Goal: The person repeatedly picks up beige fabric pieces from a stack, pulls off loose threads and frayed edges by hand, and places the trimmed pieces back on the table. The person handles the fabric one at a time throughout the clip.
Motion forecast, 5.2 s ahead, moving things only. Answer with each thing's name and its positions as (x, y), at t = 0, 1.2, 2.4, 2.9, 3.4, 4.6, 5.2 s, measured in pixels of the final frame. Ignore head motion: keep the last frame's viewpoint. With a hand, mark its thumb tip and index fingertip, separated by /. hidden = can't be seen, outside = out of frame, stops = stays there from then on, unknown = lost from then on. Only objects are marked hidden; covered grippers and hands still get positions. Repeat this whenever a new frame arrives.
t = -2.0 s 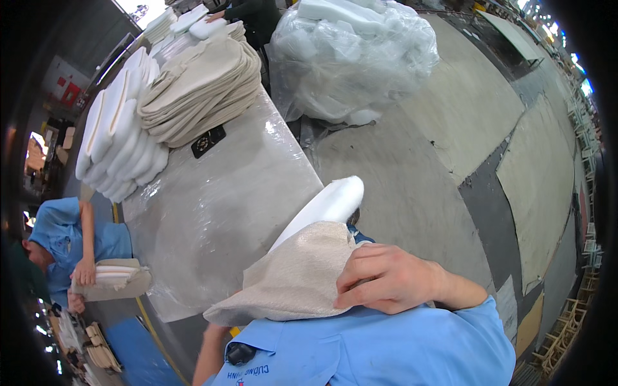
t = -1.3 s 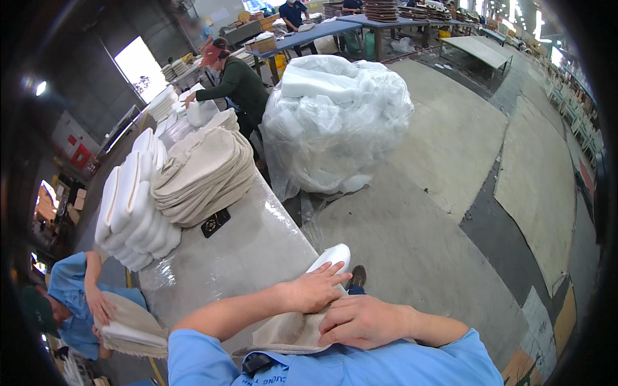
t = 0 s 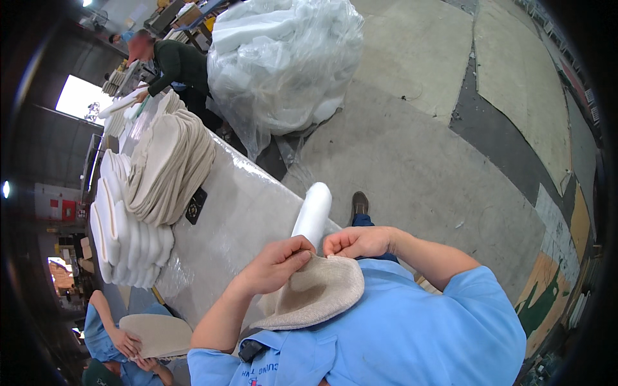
beige fabric cushion cover: (314, 292) (296, 285) (293, 284) (295, 283) (284, 285) (272, 293) (278, 263)
white padded cushion insert: (312, 214) (317, 207) (317, 205) (317, 202) (314, 207) (314, 204) (316, 198)
left hand: (308, 255)/(313, 259) (340, 255)/(327, 249) (336, 261)/(316, 253) (333, 246)/(321, 240) (336, 256)/(313, 259) (319, 261)/(314, 249) (325, 227)/(336, 207)
right hand: (334, 261)/(328, 260) (334, 268)/(315, 262) (334, 256)/(344, 251) (329, 265)/(320, 257) (330, 263)/(330, 258) (329, 263)/(335, 256) (324, 233)/(319, 220)

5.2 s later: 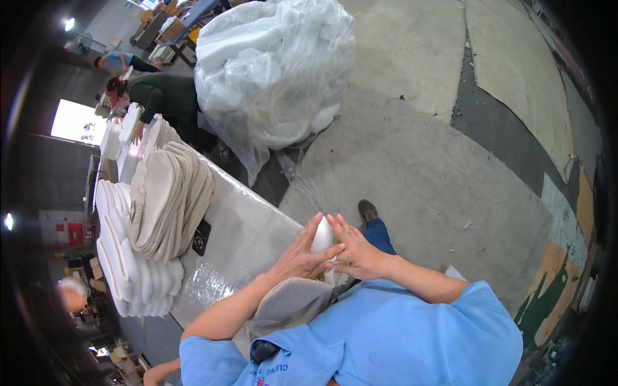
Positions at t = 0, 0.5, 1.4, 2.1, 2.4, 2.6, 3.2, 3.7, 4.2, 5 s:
beige fabric cushion cover: (290, 304) (303, 280) (300, 284) (298, 281) (302, 283) (302, 282) (321, 278) (335, 280) (331, 289) (326, 288)
white padded cushion insert: (322, 236) (313, 219) (323, 227) (328, 228) (329, 229) (330, 228) hidden hidden (334, 243) (331, 240)
left hand: (333, 267)/(343, 247) (327, 244)/(327, 224) (326, 237)/(329, 239) (329, 236)/(329, 236) (329, 233)/(332, 237) (333, 233)/(335, 236) (341, 226)/(340, 230) (344, 228)/(345, 234) (321, 247)/(321, 254) (311, 267)/(314, 272)
right hand: (332, 270)/(326, 256) (331, 247)/(328, 244) (333, 250)/(337, 251) (336, 243)/(338, 248) (340, 235)/(336, 242) (342, 227)/(331, 237) (348, 221)/(336, 235) (348, 226)/(342, 242) (353, 224)/(343, 240) (346, 220)/(339, 237)

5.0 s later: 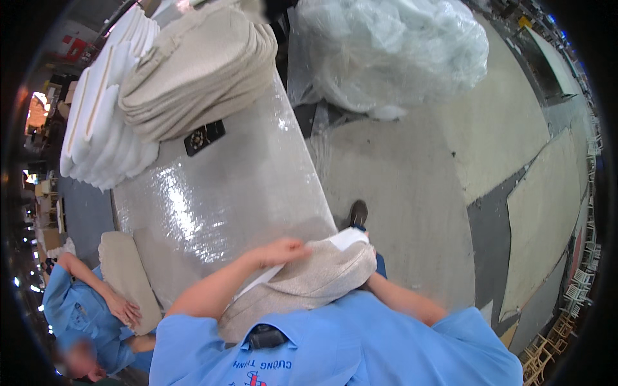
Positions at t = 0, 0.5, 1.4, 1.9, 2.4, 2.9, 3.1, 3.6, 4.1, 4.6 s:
beige fabric cushion cover: (307, 280) (311, 271) (307, 266) (307, 271) (299, 266) (296, 268) (298, 267) (320, 271) (329, 270) (325, 259)
white padded cushion insert: (343, 239) (348, 237) (342, 236) (343, 236) (335, 237) (326, 238) (326, 238) hidden hidden hidden
left hand: (309, 254)/(305, 258) (300, 252)/(305, 252) (275, 258)/(275, 262) (290, 253)/(289, 252) (369, 242)/(359, 241) (363, 248)/(350, 238) (363, 247)/(346, 242) (371, 247)/(361, 247) (364, 237)/(354, 239) (371, 232)/(355, 231)

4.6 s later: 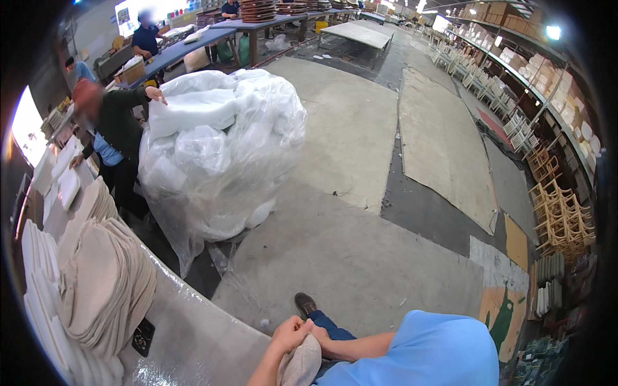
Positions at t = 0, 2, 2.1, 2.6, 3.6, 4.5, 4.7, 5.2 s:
beige fabric cushion cover: (301, 363) outside outside outside (276, 376) (289, 377) (306, 375) (314, 376)
white padded cushion insert: hidden (298, 333) (297, 333) (291, 331) (274, 325) (279, 326) (286, 327) (288, 328)
left hand: (311, 322)/(302, 329) outside outside outside (272, 374)/(277, 366) (267, 359)/(267, 357) (279, 365)/(281, 367) (280, 355)/(283, 355)
right hand: (305, 318)/(298, 330) (304, 328)/(296, 322) outside outside outside/(285, 385) (300, 333)/(298, 339) (310, 330)/(307, 337) (308, 334)/(306, 341)

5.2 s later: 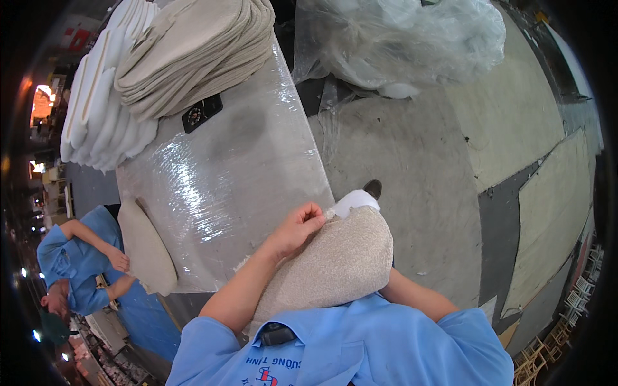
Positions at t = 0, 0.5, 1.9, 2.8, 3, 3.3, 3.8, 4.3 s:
beige fabric cushion cover: (328, 265) (333, 267) (344, 258) (355, 254) (355, 254) (352, 260) (356, 258) (347, 255)
white padded cushion insert: (353, 202) (359, 203) (362, 206) (354, 196) (358, 196) (358, 198) (369, 199) hidden
left hand: (324, 220)/(325, 223) (338, 207)/(335, 208) (351, 194)/(344, 200) (349, 209)/(347, 207) (351, 209)/(348, 206) (354, 211)/(349, 209) (367, 200)/(359, 203) (357, 193)/(350, 198)
right hand: (363, 223)/(354, 227) (364, 225)/(356, 228) (349, 233)/(344, 234) (366, 204)/(367, 200) (371, 200)/(373, 200) (368, 207)/(372, 208) (374, 200)/(378, 203) (370, 192)/(366, 196)

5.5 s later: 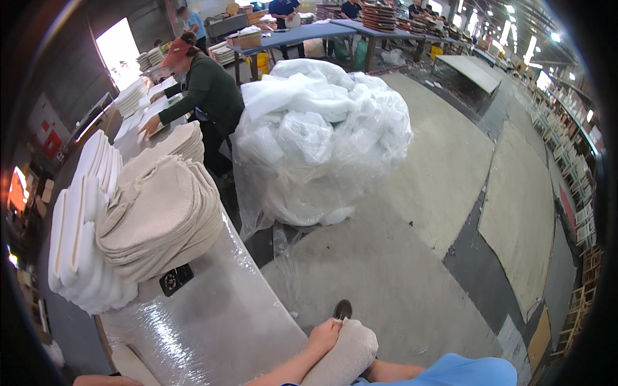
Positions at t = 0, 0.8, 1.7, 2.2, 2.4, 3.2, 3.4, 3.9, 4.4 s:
beige fabric cushion cover: (343, 355) (334, 343) (334, 358) (332, 361) (338, 365) (354, 371) (358, 370) (360, 373) (345, 377)
white padded cushion insert: hidden hidden hidden hidden hidden (350, 325) (328, 349) outside hidden
left hand: (342, 320)/(338, 324) (332, 309)/(328, 313) (327, 308)/(324, 315) (335, 312)/(334, 320) (340, 316)/(337, 324) (349, 326)/(343, 331) (348, 325)/(343, 331) (346, 328)/(345, 335) (336, 328)/(338, 336)
right hand: (356, 318)/(336, 324) (346, 314)/(332, 320) (344, 336)/(335, 341) (343, 332)/(336, 336) (358, 308)/(352, 313) (354, 321)/(355, 321) (352, 324)/(354, 327) (349, 332)/(347, 336) (338, 334)/(335, 339)

